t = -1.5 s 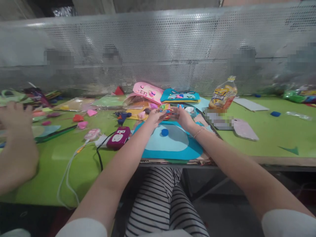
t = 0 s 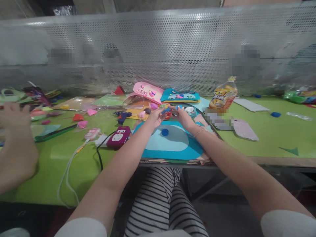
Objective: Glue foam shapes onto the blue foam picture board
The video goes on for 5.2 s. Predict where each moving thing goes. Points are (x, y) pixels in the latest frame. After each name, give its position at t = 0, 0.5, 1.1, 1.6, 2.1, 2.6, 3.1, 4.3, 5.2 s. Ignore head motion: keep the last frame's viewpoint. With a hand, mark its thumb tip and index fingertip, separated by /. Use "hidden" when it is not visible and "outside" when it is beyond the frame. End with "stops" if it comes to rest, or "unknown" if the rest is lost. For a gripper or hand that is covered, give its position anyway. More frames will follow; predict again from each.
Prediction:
small blue craft piece: (168, 110) (168, 112) (171, 110) (171, 112) (172, 114) (171, 114) (171, 116) (174, 114) (172, 113)
left hand: (165, 108)/(165, 107) (166, 110)/(165, 107) (168, 111)/(166, 109) (169, 113)/(166, 111) (172, 114)/(169, 110) (171, 111)/(170, 110) (173, 113)/(171, 112) (167, 112)/(169, 110) (168, 113)/(171, 109)
right hand: (177, 106)/(168, 107) (176, 106)/(169, 108) (175, 108)/(168, 108) (176, 108)/(176, 108) (172, 111)/(173, 112) (171, 111)/(172, 112) (170, 113)/(172, 114) (175, 108)/(177, 112) (174, 109)/(175, 113)

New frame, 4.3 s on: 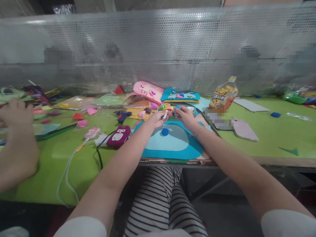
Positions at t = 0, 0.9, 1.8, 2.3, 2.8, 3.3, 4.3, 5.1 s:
left hand: (167, 111)/(169, 110) (168, 113)/(171, 108) (170, 114)/(175, 110) (169, 114)/(174, 110) (166, 109)/(167, 107) (169, 107)/(167, 110) (169, 107)/(168, 110) (174, 113)/(171, 112)
right hand: (175, 108)/(177, 111) (174, 109)/(175, 112) (175, 107)/(168, 112) (176, 108)/(168, 112) (170, 113)/(173, 114) (168, 115)/(173, 117) (169, 116)/(169, 107) (169, 117)/(169, 111)

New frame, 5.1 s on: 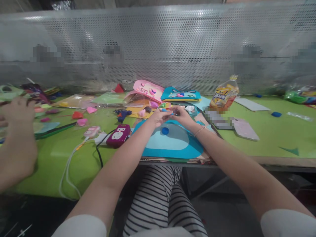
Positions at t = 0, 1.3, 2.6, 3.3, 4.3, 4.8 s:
left hand: (174, 113)/(171, 111) (173, 110)/(169, 107) (172, 110)/(168, 110) (167, 108)/(165, 110) (169, 112)/(168, 111) (170, 112)/(168, 111)
right hand: (169, 116)/(170, 110) (169, 116)/(171, 115) (169, 116)/(172, 116) (171, 112)/(172, 113) stops

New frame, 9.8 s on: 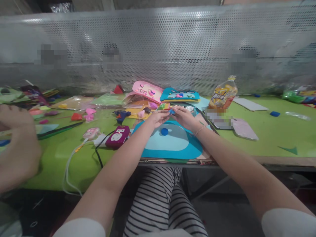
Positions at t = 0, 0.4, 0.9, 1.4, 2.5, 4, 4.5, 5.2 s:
small blue lighter: (170, 114) (170, 113) (169, 115) (169, 115) (164, 114) stops
left hand: (169, 114)/(168, 112) (170, 112)/(170, 110) (169, 112)/(170, 111) (170, 110)/(172, 111) (167, 108)/(168, 110) (168, 103)/(170, 109) stops

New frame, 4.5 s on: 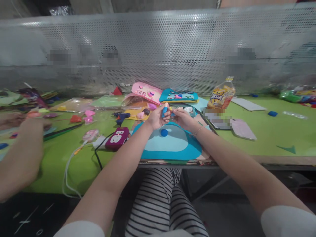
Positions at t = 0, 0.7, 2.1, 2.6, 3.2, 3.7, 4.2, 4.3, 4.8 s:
left hand: (166, 103)/(169, 109) (165, 103)/(167, 110) (170, 113)/(170, 113) (169, 113)/(170, 113) (170, 112)/(171, 112) (169, 116)/(171, 113) (165, 110)/(169, 110) stops

